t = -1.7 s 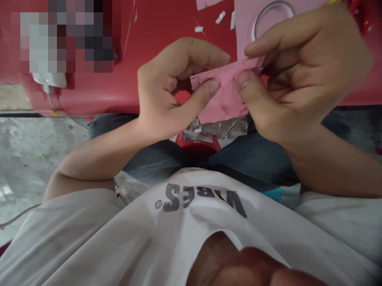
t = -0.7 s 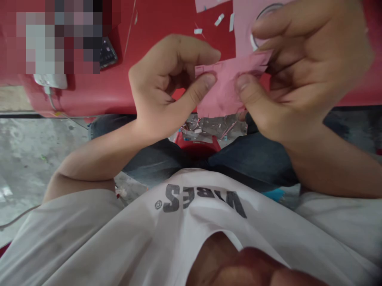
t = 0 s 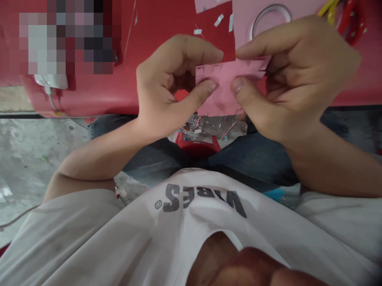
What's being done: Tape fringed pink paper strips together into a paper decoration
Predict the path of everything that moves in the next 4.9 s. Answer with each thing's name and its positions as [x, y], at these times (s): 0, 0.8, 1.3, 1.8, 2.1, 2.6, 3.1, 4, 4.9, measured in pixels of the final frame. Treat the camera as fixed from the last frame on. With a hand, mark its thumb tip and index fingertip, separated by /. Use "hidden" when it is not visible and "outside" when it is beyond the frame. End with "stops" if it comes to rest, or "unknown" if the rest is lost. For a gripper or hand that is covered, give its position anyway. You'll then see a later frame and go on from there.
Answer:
small fringed pink paper piece: [227, 87] [205, 69] stops
white tape roll: [270, 26] [270, 26] [270, 26] [270, 26] [272, 26] outside outside outside hidden
left hand: [217, 93]/[230, 59] [189, 1]/[177, 13] [142, 93]/[155, 1] outside [104, 18]/[168, 51] [247, 76]/outside [230, 91]/[233, 22] [225, 58]/[234, 58] [211, 31]/[221, 39]
right hand: [235, 87]/[237, 59] [260, 37]/[262, 24] [189, 129]/[181, 105] [185, 136]/[182, 128] [260, 55]/[258, 46] [283, 58]/[281, 50] [230, 86]/[222, 80] [234, 65]/[245, 79] unknown

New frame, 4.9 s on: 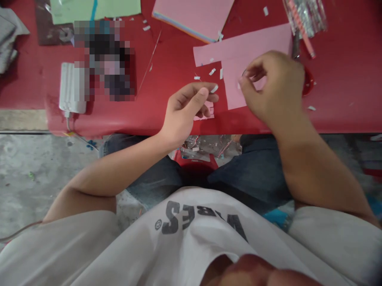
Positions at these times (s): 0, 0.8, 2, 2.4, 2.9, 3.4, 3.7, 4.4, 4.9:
small piece of white tape: [214, 89] [227, 86] [233, 82] [236, 82] [211, 69] [222, 86] [228, 92] [230, 92] [228, 84]
left hand: [208, 89]/[215, 91] [212, 112]/[229, 87] [198, 95]/[232, 81] [196, 90]/[237, 84] [161, 61]/[215, 66] [165, 64]/[222, 92] [173, 70]/[224, 96] unknown

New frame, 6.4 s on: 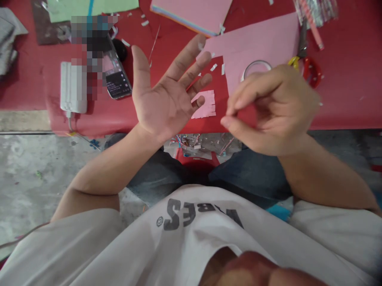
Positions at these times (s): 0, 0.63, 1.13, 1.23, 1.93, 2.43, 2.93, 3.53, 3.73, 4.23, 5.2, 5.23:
small fringed pink paper piece: [204, 104] [204, 104] [204, 104] [204, 104] [202, 104] [202, 105] [204, 106] [208, 119] [208, 121] [208, 126] [215, 117] [215, 117]
small piece of white tape: [201, 46] [234, 70] [226, 72] [228, 75] hidden hidden hidden hidden hidden hidden hidden hidden
left hand: [141, 52]/[205, 40] [135, 51]/[246, 67] [141, 42]/[241, 73] [143, 39]/[243, 75] [200, 112]/[191, 89] [195, 114]/[192, 92] [197, 115]/[197, 89] [206, 137]/[203, 143] [207, 133]/[209, 138] [209, 136]/[208, 142] [218, 109]/[213, 103] [217, 109]/[213, 104]
right hand: [226, 123]/[238, 110] [234, 78]/[230, 70] [228, 80]/[221, 80] [230, 83]/[223, 80] [247, 69]/[239, 66] [209, 112]/[209, 72] [204, 116]/[198, 80] [213, 127]/[203, 93] [212, 131]/[203, 94] [213, 124]/[213, 90] [223, 120]/[230, 87] [227, 117]/[231, 89]

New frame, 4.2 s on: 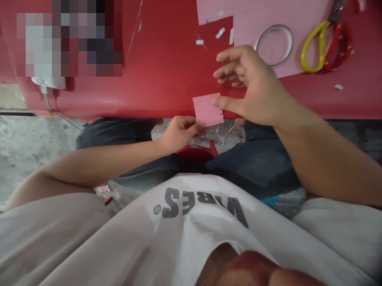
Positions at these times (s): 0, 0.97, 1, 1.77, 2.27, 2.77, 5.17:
small fringed pink paper piece: [208, 110] [218, 96] [217, 96] [217, 99] [213, 101] [210, 103] [218, 112]
left hand: [209, 122]/[207, 128] [222, 83]/[216, 78] [221, 83]/[216, 79] [221, 98]/[222, 95] [219, 97]/[215, 97] [215, 98]/[218, 95] [218, 112]/[221, 115]
right hand: [214, 107]/[217, 61] [227, 98]/[241, 49] [234, 94]/[244, 49] [233, 96]/[223, 92] [227, 105]/[211, 96] [223, 112]/[211, 97] unknown

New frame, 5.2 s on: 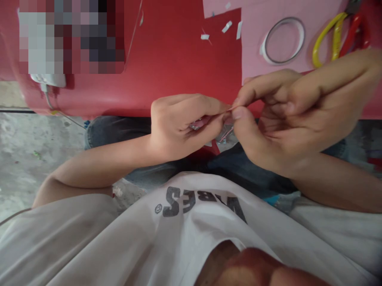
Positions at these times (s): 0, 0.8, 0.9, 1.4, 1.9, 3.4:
small fringed pink paper piece: [226, 114] [227, 114] [227, 114] [230, 113] [227, 123] [233, 128]
left hand: [226, 114]/[229, 117] [223, 114]/[228, 118] [225, 114]/[228, 119] [232, 106]/[231, 102] [223, 121]/[226, 121] [234, 124]/[237, 123]

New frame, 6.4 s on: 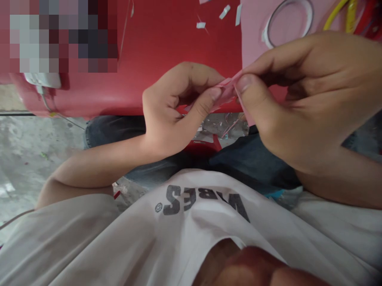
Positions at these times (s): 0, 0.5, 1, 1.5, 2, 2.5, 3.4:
small fringed pink paper piece: [229, 94] [230, 92] [229, 94] [226, 92] [225, 95] [224, 96] [221, 97]
left hand: [222, 99]/[227, 86] [218, 96]/[223, 86] [219, 92]/[221, 85] [221, 88]/[221, 90] [249, 93]/[239, 66] [250, 94]/[242, 76] [262, 82]/[259, 33]

